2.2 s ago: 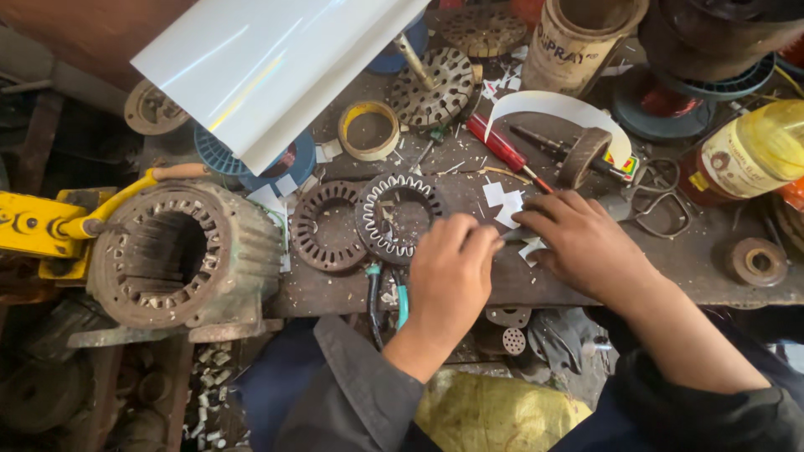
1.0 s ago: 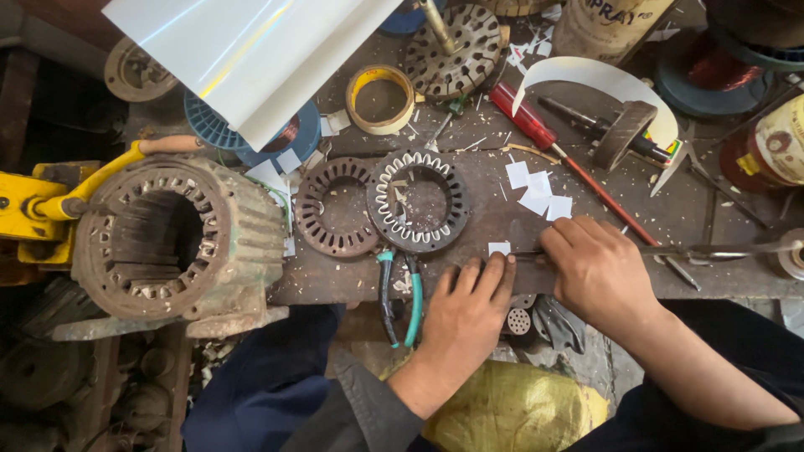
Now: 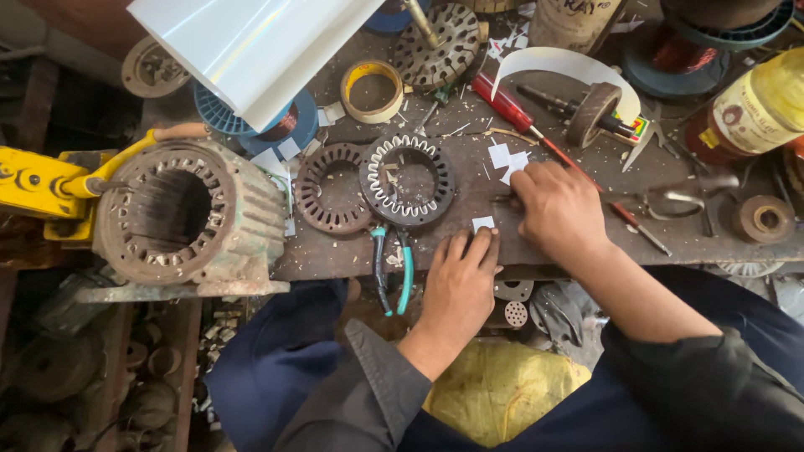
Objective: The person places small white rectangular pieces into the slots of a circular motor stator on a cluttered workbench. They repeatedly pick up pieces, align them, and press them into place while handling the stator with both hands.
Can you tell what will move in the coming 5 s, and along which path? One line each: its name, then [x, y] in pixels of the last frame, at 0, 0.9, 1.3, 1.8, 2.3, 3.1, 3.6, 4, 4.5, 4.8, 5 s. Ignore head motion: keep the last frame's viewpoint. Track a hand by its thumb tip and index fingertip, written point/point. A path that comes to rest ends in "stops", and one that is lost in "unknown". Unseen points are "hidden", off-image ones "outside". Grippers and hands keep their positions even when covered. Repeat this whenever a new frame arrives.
large metal scissors: [634, 201] [639, 231] [642, 223] [652, 225] [636, 229] [642, 238] [629, 223] [636, 231] [634, 238] [650, 230] [643, 208]
small white insulation piece: [484, 225] [480, 237] [492, 235] [485, 230] [494, 238] stops
left hand: [497, 269]/[495, 231] [489, 247]/[497, 225] [486, 242]/[487, 222] [485, 234]/[482, 218] [495, 286]/[493, 247] [495, 295]/[500, 248] [493, 297]/[500, 254] [487, 252]/[491, 236] [483, 255]/[499, 231] [485, 246]/[491, 229] [490, 245]/[484, 231]
right hand: [524, 216]/[524, 195] [543, 258]/[534, 240] [557, 248]/[539, 233] [561, 245]/[549, 233] [536, 238]/[538, 232] [539, 250]/[536, 237] [535, 228]/[530, 215] [543, 249]/[538, 236] [543, 265]/[534, 251] [556, 241]/[546, 231] [546, 216]/[540, 196]

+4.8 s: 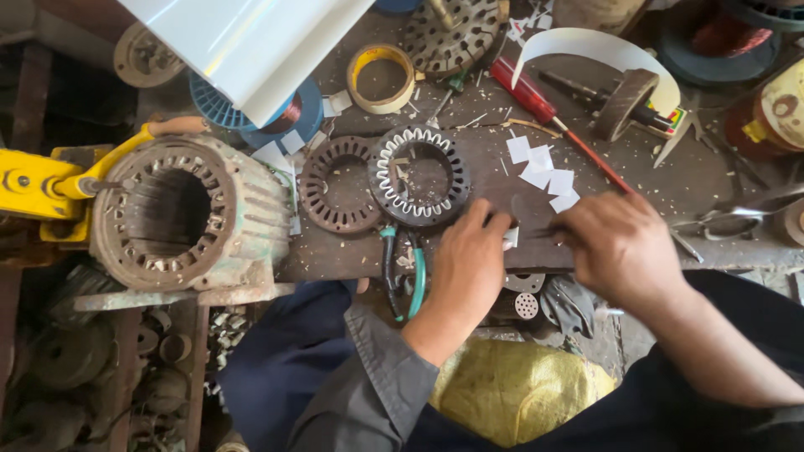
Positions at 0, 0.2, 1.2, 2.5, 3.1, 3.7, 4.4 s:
stator ring with white slot liners: [418, 176] [418, 176] [418, 176] [447, 207] [450, 205] [452, 183] [410, 181]
large metal scissors: [681, 227] [674, 203] [667, 188] stops
small white insulation piece: [510, 237] [506, 235] [479, 221] [483, 206] hidden hidden hidden
left hand: [499, 240]/[506, 223] [505, 239]/[499, 224] [472, 215]/[469, 209] [472, 226]/[432, 172] [476, 218]/[451, 169] [485, 201]/[439, 149] [401, 150]/[385, 148]
right hand: [575, 236]/[565, 225] [566, 208]/[559, 188] [493, 238]/[483, 199] [507, 216]/[492, 199] [499, 216]/[497, 200] [527, 218]/[511, 195] [530, 172]/[534, 160]

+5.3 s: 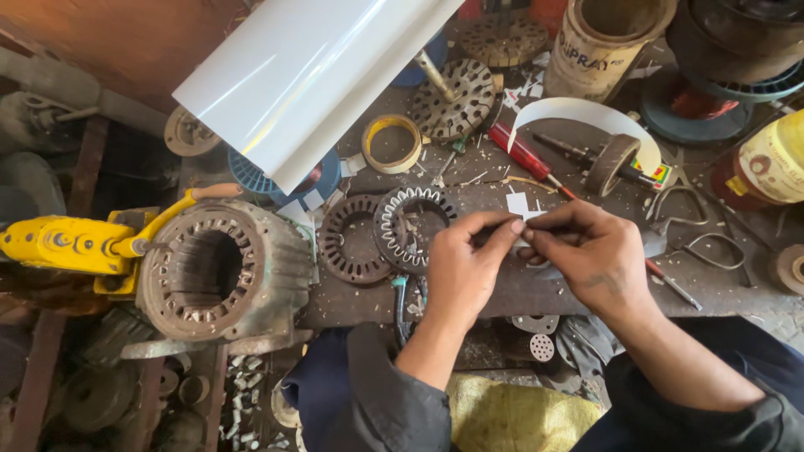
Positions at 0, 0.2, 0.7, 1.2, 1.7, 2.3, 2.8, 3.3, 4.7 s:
large metal scissors: [649, 241] [649, 241] [649, 241] [649, 241] [649, 241] [649, 241] [649, 241] [649, 241] [681, 233]
small white insulation piece: [528, 218] [520, 230] [541, 223] [541, 214] [552, 244] [554, 233] [555, 224] [557, 226] [507, 273]
left hand: [517, 228]/[515, 219] [514, 223]/[517, 215] [532, 212]/[534, 202] [532, 214]/[533, 206] [544, 229]/[545, 228] [557, 226]/[550, 210] [540, 224]/[540, 216] [545, 220]/[546, 209] [522, 308]/[518, 280]
right hand: [533, 234]/[535, 222] [537, 233]/[533, 216] [556, 213]/[552, 204] [553, 221]/[556, 210] [563, 248]/[566, 241] [568, 230]/[566, 209] [565, 231]/[563, 213] [573, 222]/[569, 210] [580, 283]/[568, 265]

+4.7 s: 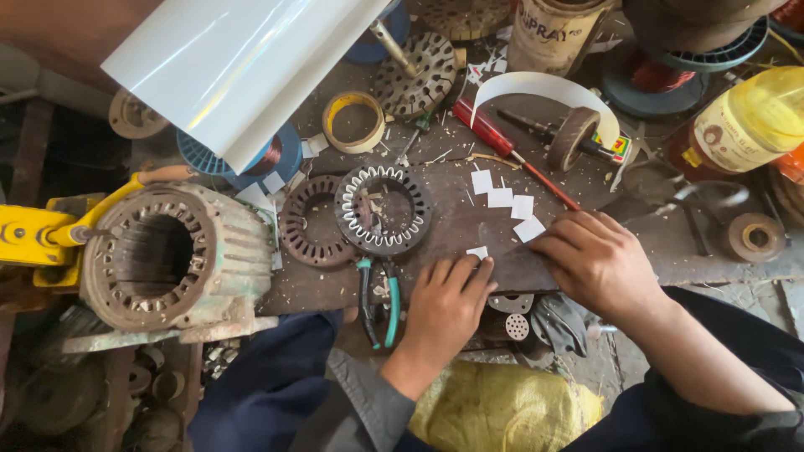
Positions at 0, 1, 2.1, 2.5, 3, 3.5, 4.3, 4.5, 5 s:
large metal scissors: [641, 206] [625, 219] [644, 245] [653, 242] [648, 240] [624, 232] [627, 231] [620, 232] [625, 249]
left hand: [493, 288]/[488, 261] [510, 296]/[497, 262] [484, 263]/[488, 244] [483, 249]/[478, 222] [488, 276]/[470, 241] [507, 305]/[483, 248] [473, 253]/[473, 225] [468, 252]/[474, 224] [467, 247]/[475, 233]
right hand: [549, 262]/[536, 244] [526, 244]/[523, 238] [550, 270]/[528, 255] [545, 253]/[533, 239] [538, 250]/[529, 240] [520, 243]/[518, 236] [525, 240]/[514, 234] [522, 245]/[511, 235] [523, 276]/[505, 256]

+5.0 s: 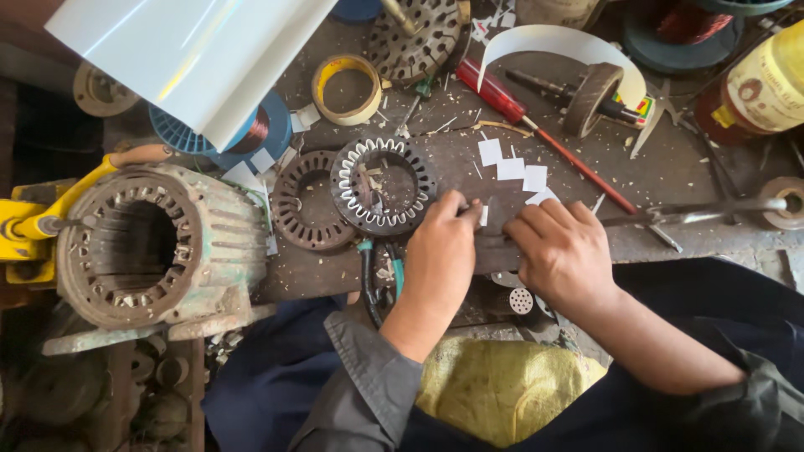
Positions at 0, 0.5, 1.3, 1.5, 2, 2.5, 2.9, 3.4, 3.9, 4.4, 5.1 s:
stator ring with white slot liners: [383, 185] [383, 185] [383, 185] [383, 185] [410, 196] [410, 198] [414, 195] [415, 197] [458, 179] [417, 177] [466, 183]
large metal scissors: [641, 218] [613, 191] [589, 178] stops
small white insulation piece: [482, 215] [471, 205] [458, 215] [456, 190] [453, 194] [456, 193] [459, 193] hidden hidden hidden hidden
left hand: [471, 222]/[478, 206] [474, 202]/[470, 193] [445, 202]/[440, 195] [358, 159]/[333, 152] [413, 194]/[371, 176] [431, 201]/[386, 176] [439, 201]/[393, 176] [442, 201]/[393, 169] [494, 165]/[434, 132] [445, 144]/[398, 127] [424, 180]/[418, 145]
right hand: [530, 250]/[511, 230] [514, 230]/[492, 205] [476, 225]/[464, 196] [470, 196]/[466, 178] [464, 199]/[461, 183] [466, 203]/[460, 187] [471, 201]/[470, 171] [475, 205]/[462, 187] [500, 190]/[486, 182] [501, 154]/[498, 126] [459, 199]/[466, 178]

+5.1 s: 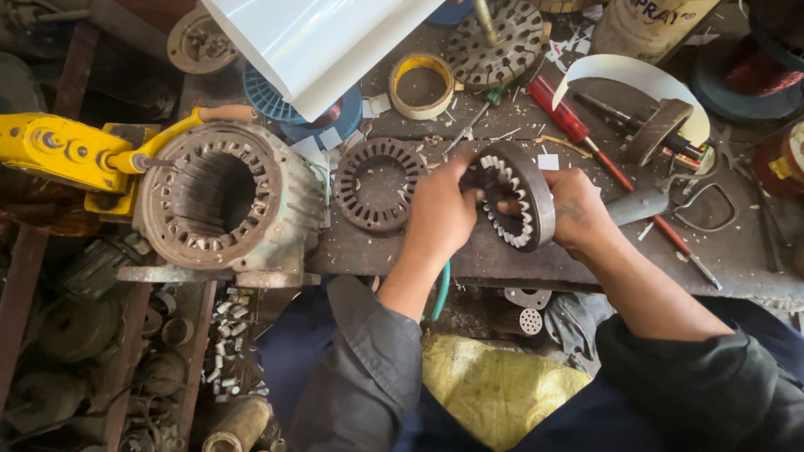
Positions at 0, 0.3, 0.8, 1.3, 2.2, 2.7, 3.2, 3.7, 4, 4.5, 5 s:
stator ring with white slot liners: [513, 196] [510, 206] [511, 205] [507, 207] [442, 190] [462, 202] stops
small white insulation piece: hidden hidden hidden hidden hidden [554, 190] [563, 196] [562, 205] [570, 192] [574, 208] [590, 241]
left hand: [471, 186]/[471, 152] [475, 201]/[472, 159] [476, 205]/[477, 161] [464, 191]/[475, 147] [442, 174]/[423, 140] [466, 165]/[460, 133] [554, 189]/[557, 180] [558, 189]/[555, 180] [559, 186]/[558, 173] [568, 190]/[563, 188] [589, 226]/[591, 225]
right hand: [501, 210]/[509, 191] [504, 212]/[510, 190] [500, 211]/[521, 194] [516, 205]/[521, 193] [547, 193]/[547, 177] [574, 194]/[559, 174] [576, 196]/[580, 181] [578, 192]/[576, 183] [585, 189]/[583, 178] [588, 199]/[589, 187] [606, 252]/[606, 241]

